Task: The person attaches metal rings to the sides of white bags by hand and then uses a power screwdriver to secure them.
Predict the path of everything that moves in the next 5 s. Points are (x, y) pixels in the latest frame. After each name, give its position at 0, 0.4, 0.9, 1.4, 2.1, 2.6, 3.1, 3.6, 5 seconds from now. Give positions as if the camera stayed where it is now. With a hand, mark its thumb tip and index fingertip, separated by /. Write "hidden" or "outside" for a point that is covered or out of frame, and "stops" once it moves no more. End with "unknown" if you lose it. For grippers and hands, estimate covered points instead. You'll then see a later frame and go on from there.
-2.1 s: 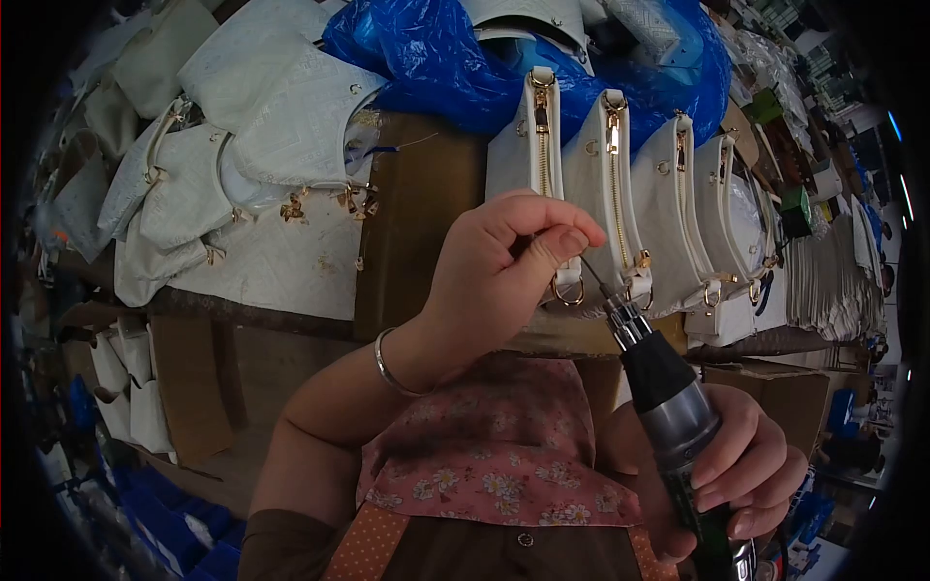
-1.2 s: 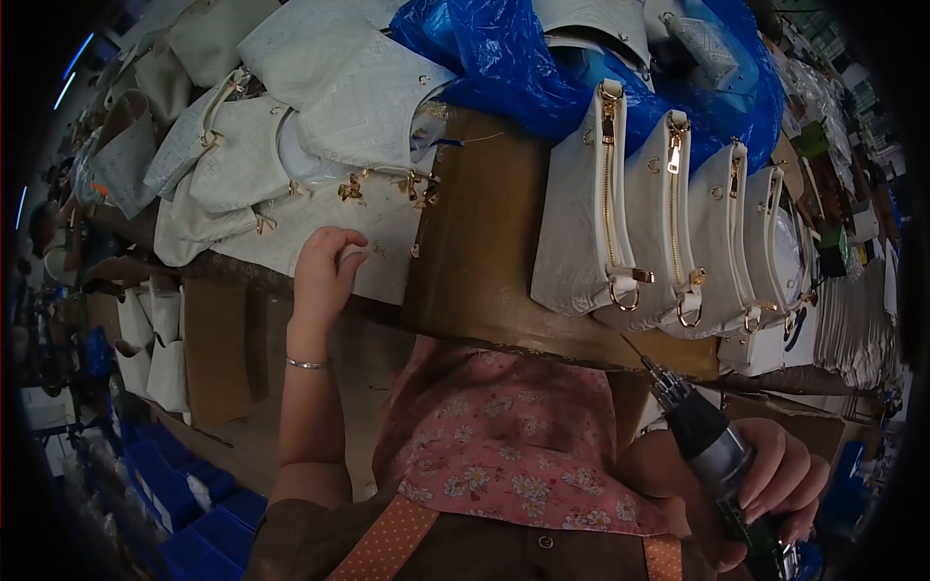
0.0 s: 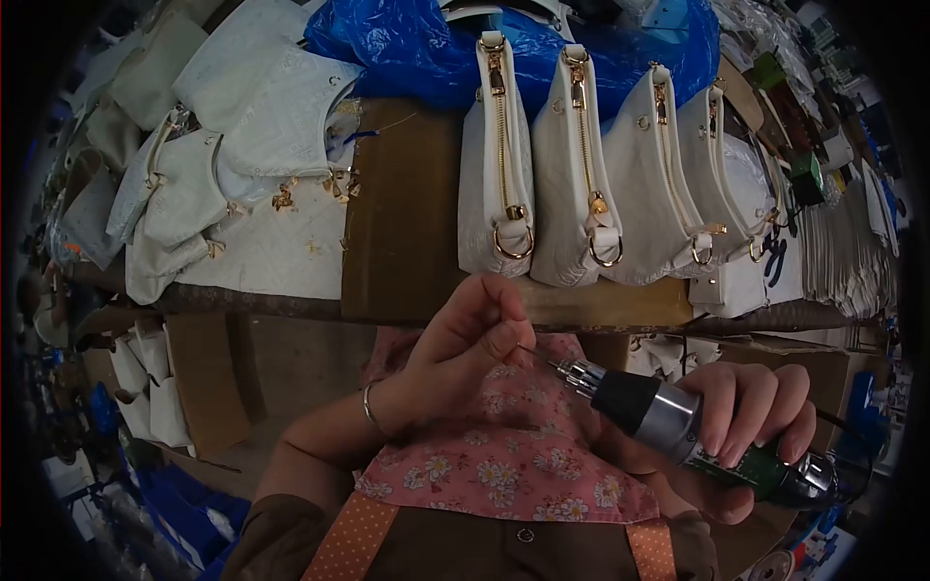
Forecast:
power screwdriver: (677, 424) (678, 422) (674, 435) (722, 452) (736, 411) (722, 400) (716, 399) (715, 396) (727, 456)
white zippered handbag: (497, 167) (497, 167) (497, 167) (474, 156) (484, 147) stops
white zippered handbag: (575, 174) (575, 174) (575, 174) (575, 174) (586, 152) (581, 150) (579, 150) stops
left hand: (517, 327)/(512, 313) (519, 322)/(515, 308) (526, 325)/(526, 318) (538, 273)/(540, 203) (610, 188)/(630, 194) (610, 187)/(626, 201) (611, 184)/(628, 205) (622, 191)/(634, 203) (588, 204)/(611, 185)
right hand: (724, 535)/(786, 465) (717, 513)/(780, 464) (692, 530)/(760, 488) (717, 572)/(786, 535) (749, 532)/(808, 500) (789, 511)/(773, 499) (789, 512)/(761, 497) (707, 527)/(767, 521) (742, 556)/(793, 526)

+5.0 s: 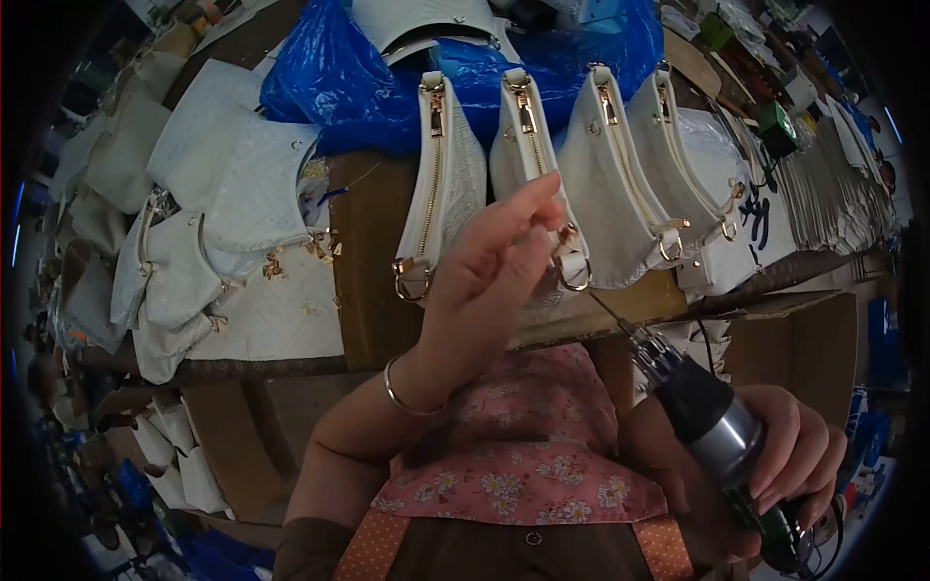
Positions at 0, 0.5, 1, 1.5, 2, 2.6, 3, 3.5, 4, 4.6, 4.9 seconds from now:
power screwdriver: (724, 443) (695, 424) (689, 430) (721, 451) (727, 430) (725, 434) (724, 441) (740, 451) (747, 459) stops
white zippered handbag: (529, 171) (536, 197) (536, 197) (536, 197) (536, 197) (536, 197) (536, 197) (530, 188) (516, 177) stops
white zippered handbag: (615, 182) (615, 182) (615, 182) (615, 182) (615, 182) (615, 182) (615, 182) (615, 182) (607, 170) (641, 235) (638, 234)
left hand: (542, 236)/(564, 208) (296, 318)/(291, 313) (295, 305)/(290, 308) (542, 367)/(528, 350) (564, 350)/(556, 333) (563, 356)/(558, 339) (576, 361)/(574, 343) (596, 326)/(606, 287) (653, 275)/(657, 208) (655, 377)/(697, 326) (650, 334)/(675, 317)
right hand: (752, 537)/(805, 498) (720, 547)/(780, 499) (704, 560)/(758, 516) (758, 532)/(804, 467) (778, 497)/(809, 444) (777, 501)/(809, 448) (761, 516)/(796, 471) (763, 525)/(809, 470) (788, 523)/(824, 473) (783, 530)/(813, 494) (767, 547)/(794, 515)

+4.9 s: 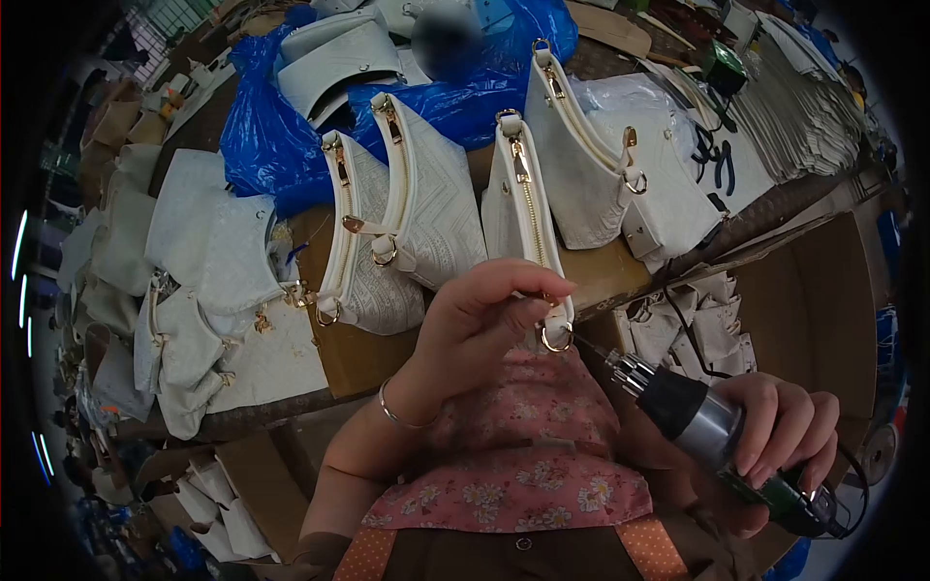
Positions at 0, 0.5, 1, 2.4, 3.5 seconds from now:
power screwdriver: (715, 433) (695, 417) hidden (677, 431) (691, 414)
left hand: (541, 314)/(562, 290) (542, 306)/(557, 283) (543, 304)/(558, 281) (545, 299)/(564, 277) (547, 294)/(563, 280)
right hand: (742, 543)/(788, 495) (720, 537)/(781, 495) unknown

